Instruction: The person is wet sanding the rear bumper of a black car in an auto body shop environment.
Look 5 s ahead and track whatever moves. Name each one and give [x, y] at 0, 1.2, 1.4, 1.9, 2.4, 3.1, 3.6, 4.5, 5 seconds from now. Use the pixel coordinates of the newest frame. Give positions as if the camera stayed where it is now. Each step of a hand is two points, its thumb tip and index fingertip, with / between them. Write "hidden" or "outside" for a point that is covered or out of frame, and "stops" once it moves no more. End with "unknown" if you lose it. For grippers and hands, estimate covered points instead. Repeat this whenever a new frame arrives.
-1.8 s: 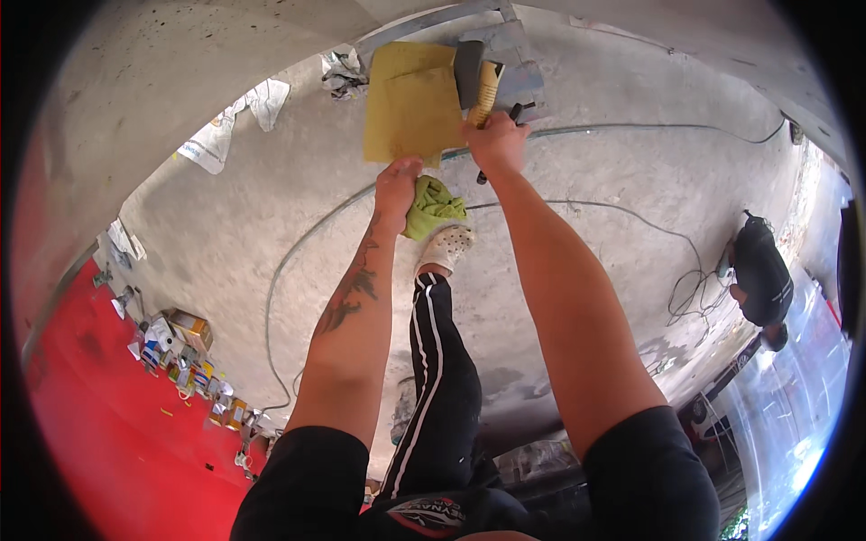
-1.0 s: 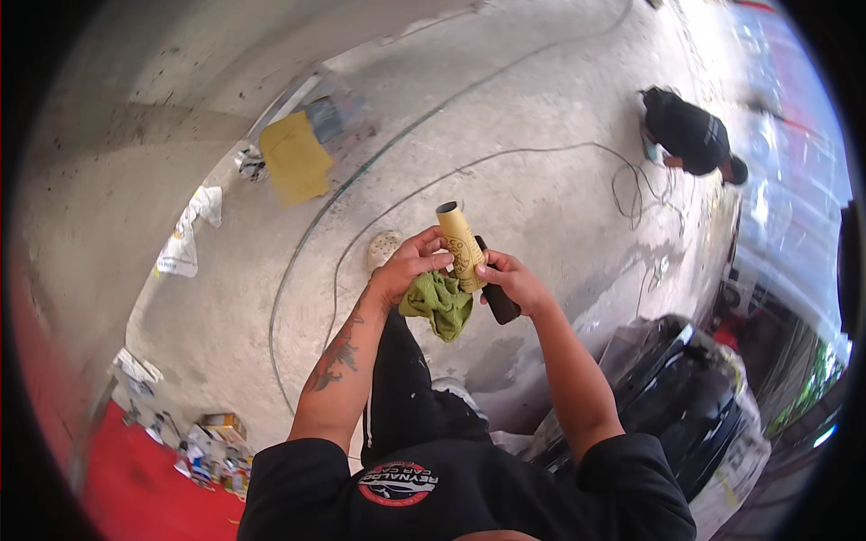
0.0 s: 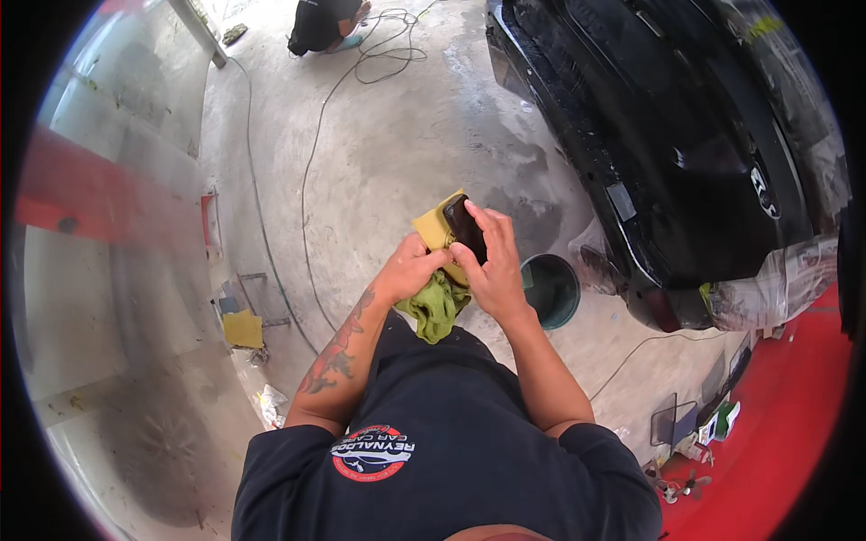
green microfiber cloth: [436, 307] [544, 342] [569, 360] [520, 295] [542, 304] [574, 318] [631, 363] [661, 379] [661, 366]
black sanding block: [467, 230] [597, 338] [593, 391] [496, 449] [507, 441] [559, 388] [620, 361] [641, 388] [649, 371]
yellow-backed grey sandpaper sheet: [441, 230] [610, 327] [597, 388] [498, 449] [508, 442] [561, 388] [622, 359] [643, 387] [651, 367]
left hand: [446, 251]/[461, 235] [602, 339]/[609, 320] [614, 365]/[613, 356] [543, 299]/[536, 293] [479, 291]/[478, 287] [581, 314]/[579, 311] [636, 370]/[632, 361] [662, 383]/[665, 369] [665, 370]/[663, 357]
right hand: [456, 244]/[469, 201] [591, 346]/[622, 329] [595, 395]/[606, 384] [506, 451]/[501, 447] [514, 442]/[512, 441] [565, 390]/[565, 386] [618, 363]/[620, 361] [650, 388]/[644, 380] [655, 367]/[650, 363]

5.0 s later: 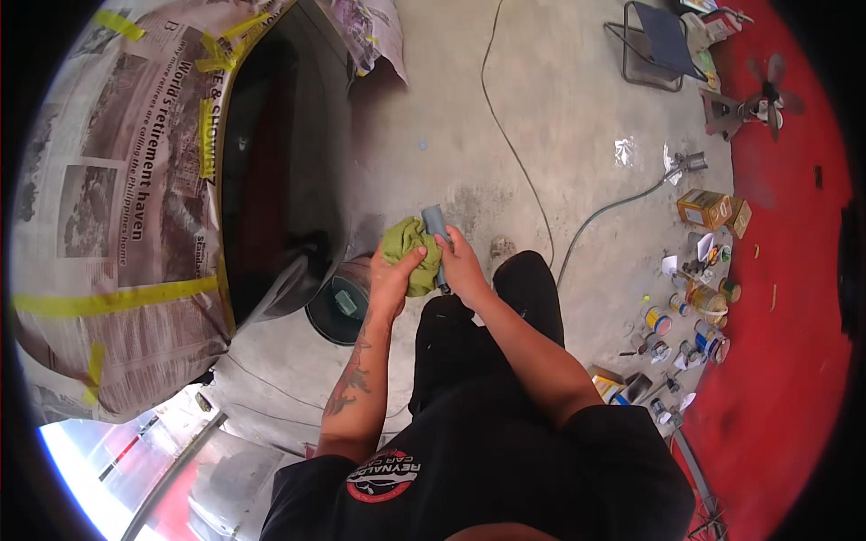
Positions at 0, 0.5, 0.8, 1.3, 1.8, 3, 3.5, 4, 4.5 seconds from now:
green microfiber cloth: [411, 253] [458, 177] [468, 176] [424, 181] [405, 119] [416, 83] stops
black sanding block: [438, 241] [476, 156] [491, 157] [441, 166] [410, 102] [427, 116] [425, 111] [433, 99] [433, 99]
yellow-backed grey sandpaper sheet: [436, 230] [471, 147] [485, 150] [434, 162] [400, 97] [399, 65] [392, 67] [430, 97] [430, 99]
left hand: [422, 244]/[411, 223] [464, 169]/[451, 156] [475, 165]/[464, 153] [425, 169]/[413, 168] [415, 109]/[396, 103] [441, 93]/[405, 65] [421, 79]/[378, 63] [320, 83]/[277, 75] [300, 153]/[254, 159]
right hand: [434, 229]/[434, 221] [473, 154]/[471, 148] [484, 149]/[481, 146] [432, 161]/[428, 157] [406, 99]/[402, 94] [413, 87]/[401, 85] [414, 79]/[400, 83] stops

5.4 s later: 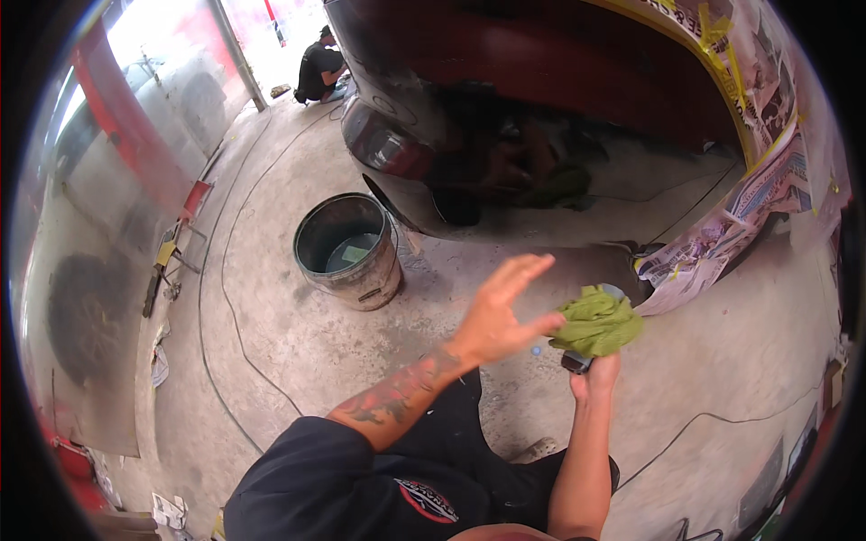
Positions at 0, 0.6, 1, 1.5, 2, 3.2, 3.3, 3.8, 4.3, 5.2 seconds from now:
green microfiber cloth: [597, 322] [344, 63] [584, 90] [606, 117] [409, 131] [390, 110] [390, 112] [392, 111] [394, 114] [356, 161]
black sanding block: [578, 357] [581, 331] [612, 322] [651, 332] [636, 285] [408, 29] [417, 51] [410, 42] [376, 29] [690, 267]
yellow-backed grey sandpaper sheet: [610, 293] [583, 328] [614, 318] [654, 328] [639, 272] [396, 46] [407, 68] [402, 62] [374, 34] [692, 264]
left hand: [550, 305]/[547, 251] [389, 55]/[333, 28] [645, 113]/[659, 85] [619, 137]/[644, 94] [414, 107]/[369, 80] [363, 56]/[353, 59] [364, 58]/[353, 61] [361, 60]/[346, 59] [363, 61]/[350, 59] [367, 157]/[341, 129]
right hand: [605, 321]/[593, 304] [598, 317]/[585, 304] [629, 312]/[617, 300] [669, 325]/[666, 308] [632, 280]/[649, 252] [445, 51]/[395, 41] [449, 68]/[405, 57] [444, 49]/[398, 49] [415, 24]/[362, 4] [691, 253]/[725, 209]

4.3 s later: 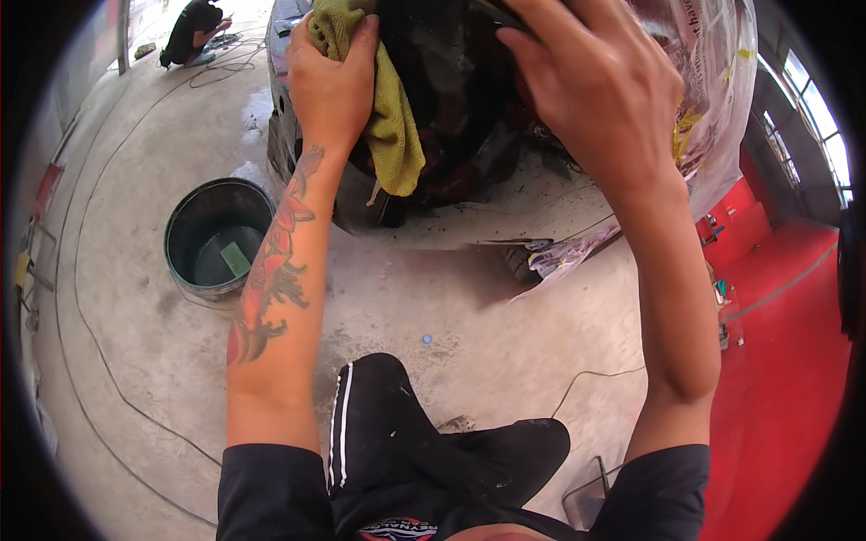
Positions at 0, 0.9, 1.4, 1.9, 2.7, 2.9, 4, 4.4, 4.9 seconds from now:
green microfiber cloth: [375, 95] [301, 145] [246, 259] stops
black sanding block: [503, 11] [620, 273] [523, 104] [517, 92] [512, 95] [513, 91] [512, 101] [519, 90] [521, 103]
yellow-backed grey sandpaper sheet: [495, 14] [621, 271] [515, 88] [513, 77] [510, 82] [509, 79] [509, 89] [515, 78] [516, 92]
left hand: [370, 17]/[339, 7] [311, 141]/[291, 98] [245, 263]/[242, 244] stops
right hand: [546, 37]/outside [624, 264]/[645, 233] [505, 134]/[528, 77] [499, 116]/[510, 69] [503, 113]/[510, 70] [504, 116]/[507, 76] [507, 120]/[512, 78] [506, 113]/[516, 69] [520, 135]/[528, 80]

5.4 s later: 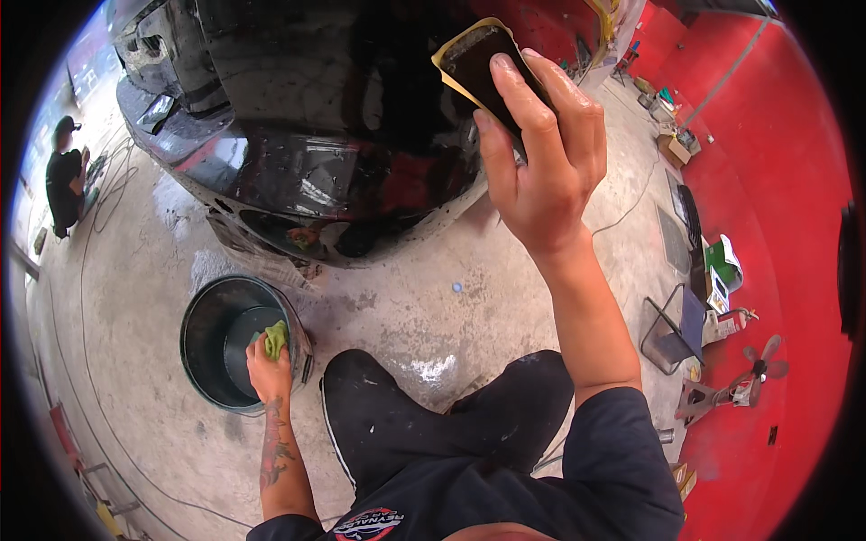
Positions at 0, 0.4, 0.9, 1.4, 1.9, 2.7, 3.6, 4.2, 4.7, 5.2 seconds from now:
black sanding block: [489, 74] [485, 57] [495, 60] [483, 56] [482, 79] [496, 43] [472, 72] [493, 66] [492, 27] [479, 79]
yellow-backed grey sandpaper sheet: [478, 65] [475, 45] [485, 51] [472, 45] [472, 65] [482, 36] [460, 62] [482, 56] [477, 24] [470, 66]
right hand: [489, 99]/[488, 54] [478, 95]/[486, 49] [503, 82]/[496, 47] [482, 94]/[483, 51] [472, 107]/[481, 61] [485, 82]/[495, 36] [474, 108]/[488, 51] [491, 92]/[501, 38] [498, 71]/[499, 18] [471, 103]/[480, 56]

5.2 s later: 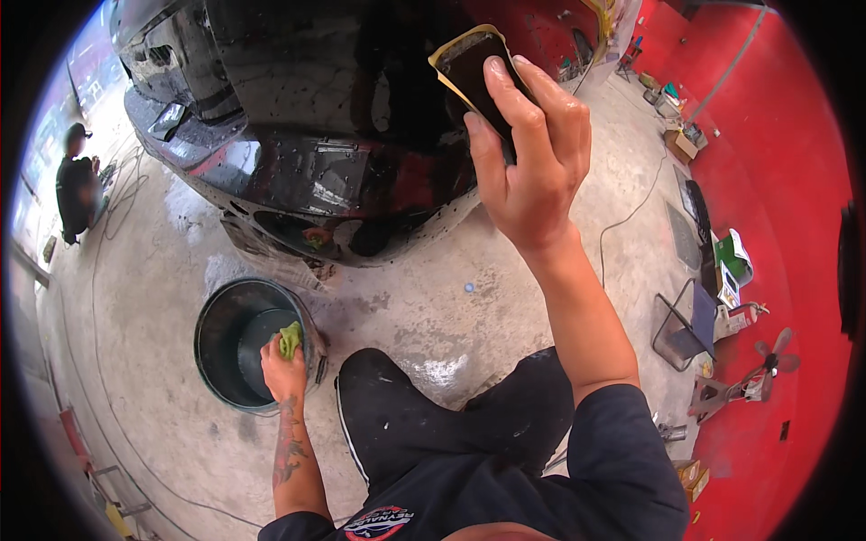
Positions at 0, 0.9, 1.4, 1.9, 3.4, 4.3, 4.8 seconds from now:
black sanding block: [480, 81] [438, 24] [478, 73] [462, 54] [504, 63] [466, 58] [464, 49]
yellow-backed grey sandpaper sheet: [471, 69] [422, 27] [466, 67] [452, 48] [493, 50] [453, 51] [451, 45]
right hand: [474, 104]/[480, 59] [461, 71]/[458, 21] [490, 92]/[476, 55] [471, 89]/[469, 47] [492, 81]/[508, 33] [473, 94]/[472, 40] [475, 83]/[470, 31]

